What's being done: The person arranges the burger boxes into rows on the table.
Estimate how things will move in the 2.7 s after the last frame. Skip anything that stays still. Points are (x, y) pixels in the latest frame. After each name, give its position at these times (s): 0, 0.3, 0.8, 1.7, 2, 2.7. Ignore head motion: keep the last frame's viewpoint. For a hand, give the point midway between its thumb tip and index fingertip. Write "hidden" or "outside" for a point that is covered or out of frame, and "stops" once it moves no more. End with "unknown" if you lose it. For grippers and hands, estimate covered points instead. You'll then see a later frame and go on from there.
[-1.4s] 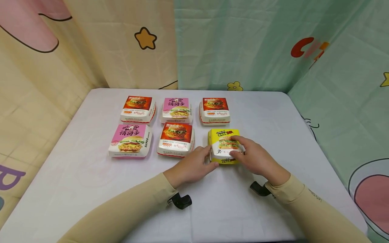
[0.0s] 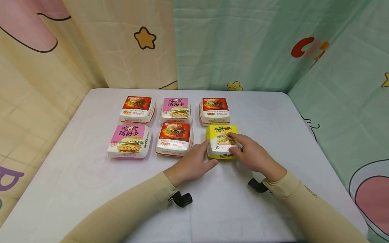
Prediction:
left hand: (212, 151) (212, 151) (211, 146) (211, 135) (210, 135) unknown

